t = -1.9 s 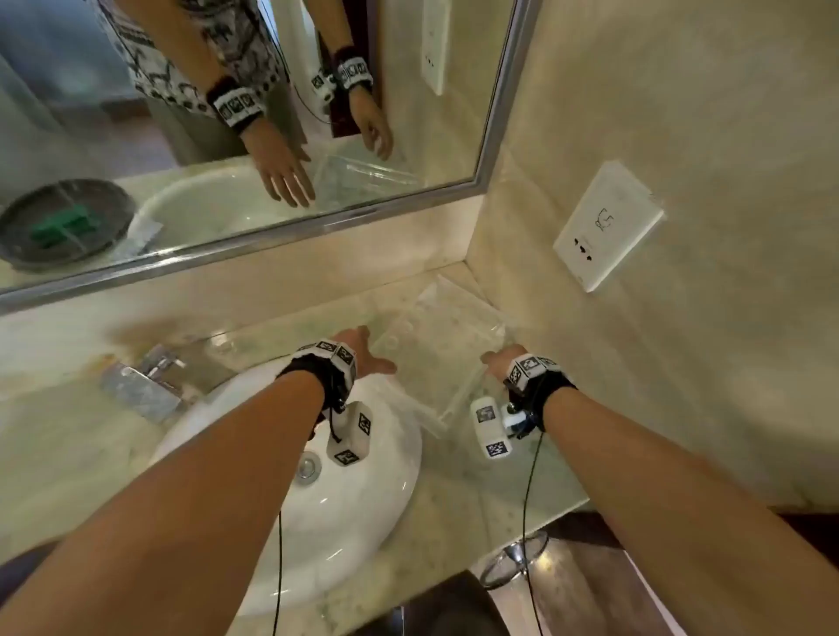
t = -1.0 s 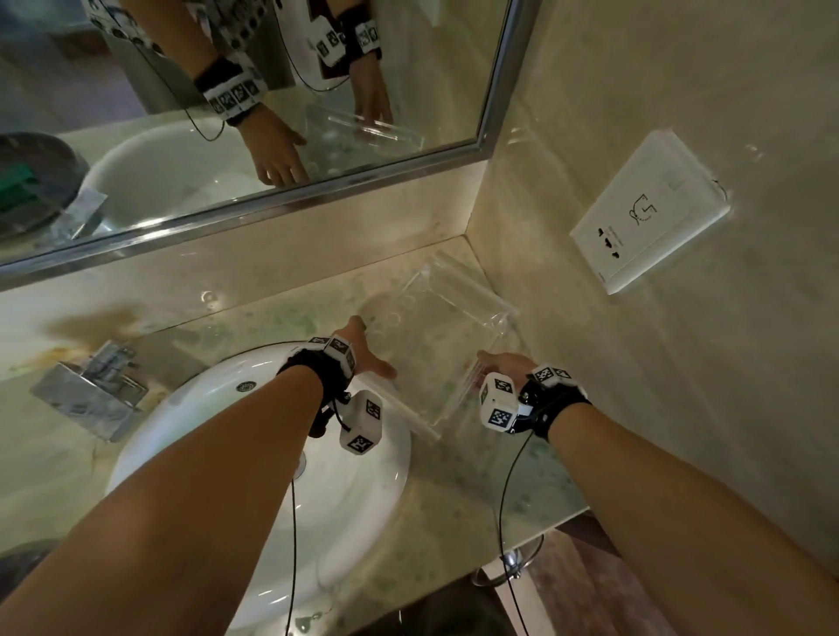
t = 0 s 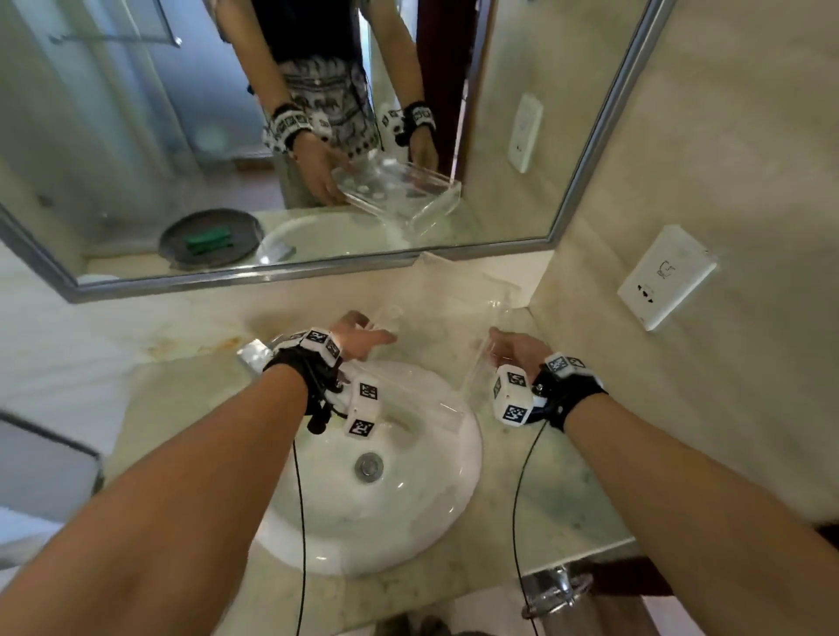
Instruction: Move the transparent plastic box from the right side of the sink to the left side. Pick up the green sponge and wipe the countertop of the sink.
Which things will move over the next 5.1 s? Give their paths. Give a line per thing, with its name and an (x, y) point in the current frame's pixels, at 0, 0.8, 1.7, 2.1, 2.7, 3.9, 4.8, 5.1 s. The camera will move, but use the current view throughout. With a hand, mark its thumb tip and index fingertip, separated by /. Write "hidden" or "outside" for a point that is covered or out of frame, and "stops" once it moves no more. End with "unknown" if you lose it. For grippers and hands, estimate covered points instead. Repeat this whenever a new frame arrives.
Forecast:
transparent plastic box: (430, 330) (155, 413) (139, 412) (160, 403) (176, 403) (183, 407) stops
left hand: (392, 334)/(369, 327) (77, 458)/(59, 451) (78, 429)/(73, 432) (111, 432)/(101, 431) (129, 436)/(119, 433) (131, 445)/(125, 454) (108, 564)/(116, 533) (124, 597)/(134, 540)
right hand: (492, 334)/(483, 347) (213, 381)/(221, 387) (195, 398)/(191, 414) unknown

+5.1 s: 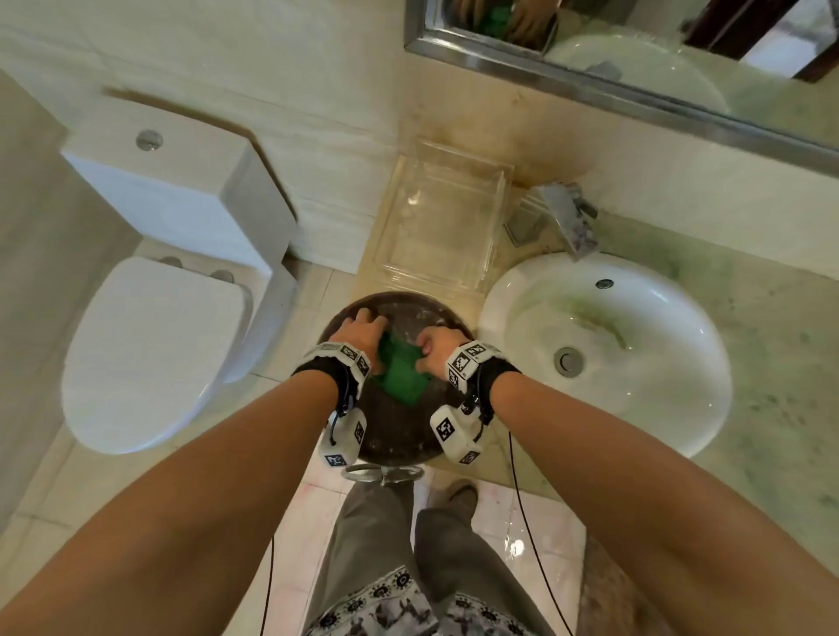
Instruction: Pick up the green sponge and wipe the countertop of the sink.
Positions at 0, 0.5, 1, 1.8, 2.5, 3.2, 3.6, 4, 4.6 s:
green sponge cloth: (401, 368) (399, 369) (451, 330) (552, 423) (509, 394) (467, 390) (464, 428) (466, 437) (518, 366)
dark round tray: (399, 380) (399, 380) (399, 380) (399, 380) (398, 370) (370, 365) stops
left hand: (378, 371)/(384, 327) (376, 357)/(379, 340) (449, 324)/(435, 316) (525, 432)/(523, 418) (439, 455)/(442, 383) (421, 455)/(426, 370) (418, 458)/(425, 372) (420, 460)/(427, 372) (460, 451)/(461, 365)
right hand: (414, 369)/(418, 347) (406, 370)/(413, 362) (460, 348)/(461, 337) (570, 441)/(561, 418) (520, 422)/(523, 404) (495, 416)/(479, 390) (493, 441)/(468, 422) (494, 440)/(469, 426) (540, 394)/(524, 364)

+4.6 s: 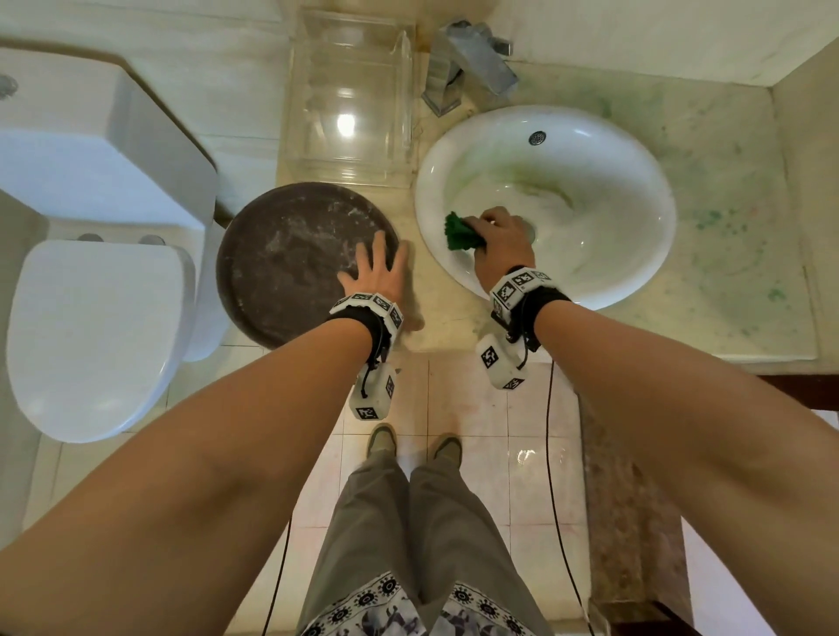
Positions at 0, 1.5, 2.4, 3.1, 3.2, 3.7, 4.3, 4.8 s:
green sponge cloth: (461, 232) (457, 306) (467, 316) (540, 325) (540, 324) (476, 331) (481, 338) (550, 343)
left hand: (421, 326)/(404, 243) (438, 347)/(417, 259) (445, 348)/(425, 261) (467, 348)/(439, 266) (468, 348)/(438, 266) (474, 347)/(437, 268) (476, 337)/(436, 269) (486, 326)/(491, 276)
right hand: (485, 248)/(465, 224) (480, 310)/(460, 294) (480, 331)/(473, 317) (555, 343)/(549, 328) (552, 342)/(548, 331) (496, 349)/(482, 327) (505, 350)/(485, 331) (565, 356)/(554, 336)

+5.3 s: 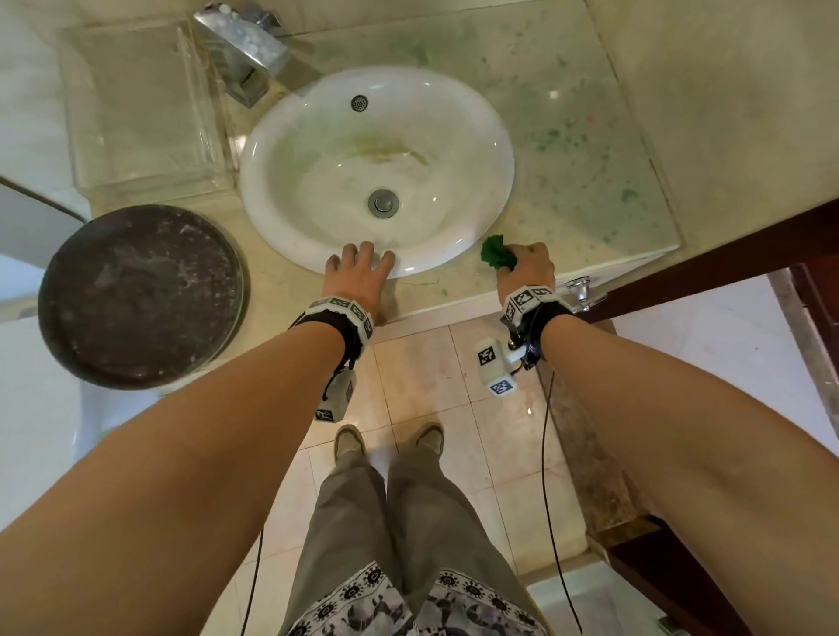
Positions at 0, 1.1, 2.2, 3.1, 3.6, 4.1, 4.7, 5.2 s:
green sponge cloth: (497, 253) (431, 282) (477, 246) (539, 239) (490, 256) (533, 229) (475, 263) (541, 245)
left hand: (372, 314)/(385, 259) (374, 319)/(385, 259) (376, 321)/(387, 261) (455, 312)/(446, 232) stops
right hand: (507, 266)/(508, 251) (447, 293)/(436, 279) (487, 262)/(480, 244) (546, 253)/(544, 240) (509, 271)/(491, 254) (545, 245)/(538, 227) (491, 273)/(474, 258) (557, 262)/(545, 242)

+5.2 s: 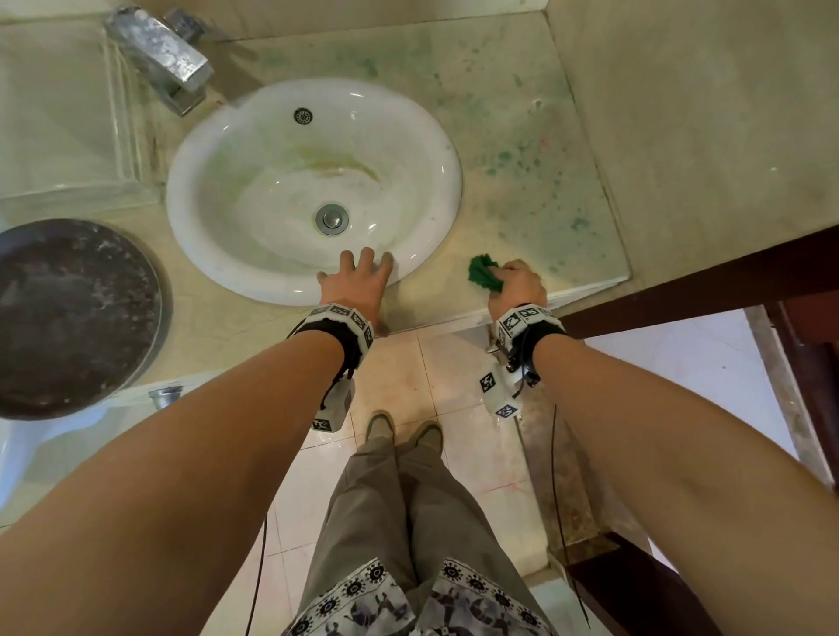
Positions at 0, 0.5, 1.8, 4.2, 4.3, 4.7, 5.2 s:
green sponge cloth: (485, 273) (458, 298) (548, 265) hidden (604, 224) (581, 224) (590, 199)
left hand: (386, 341)/(383, 261) (404, 324)/(394, 253) (444, 308)/(413, 246) (478, 304)/(437, 208) stops
right hand: (500, 291)/(490, 270) (472, 309)/(460, 294) (557, 282)/(552, 266) unknown

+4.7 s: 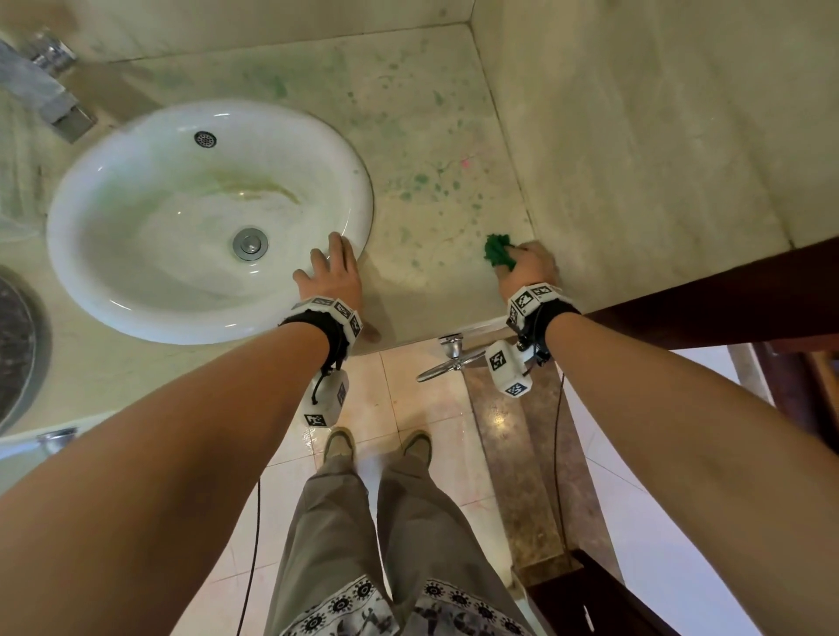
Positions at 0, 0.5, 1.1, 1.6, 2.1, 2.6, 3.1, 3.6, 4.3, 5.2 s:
green sponge cloth: (499, 250) (509, 224) (452, 287) (449, 232) (439, 273) (409, 244) (426, 235) (394, 288) (402, 278) (511, 236)
left hand: (387, 343)/(336, 241) (385, 345)/(336, 242) (387, 345)/(336, 245) (383, 346)/(338, 245) (382, 347)/(338, 246) (380, 345)/(340, 242) (379, 345)/(340, 243) (381, 342)/(339, 240) (378, 343)/(339, 242) (399, 283)/(368, 194)
right hand: (500, 265)/(506, 256) (516, 240)/(519, 237) (474, 296)/(451, 278) (464, 250)/(455, 227) (463, 276)/(438, 265) (433, 257)/(411, 239) (445, 245)/(428, 226) (424, 285)/(391, 277) (426, 286)/(402, 268) (514, 263)/(526, 239)

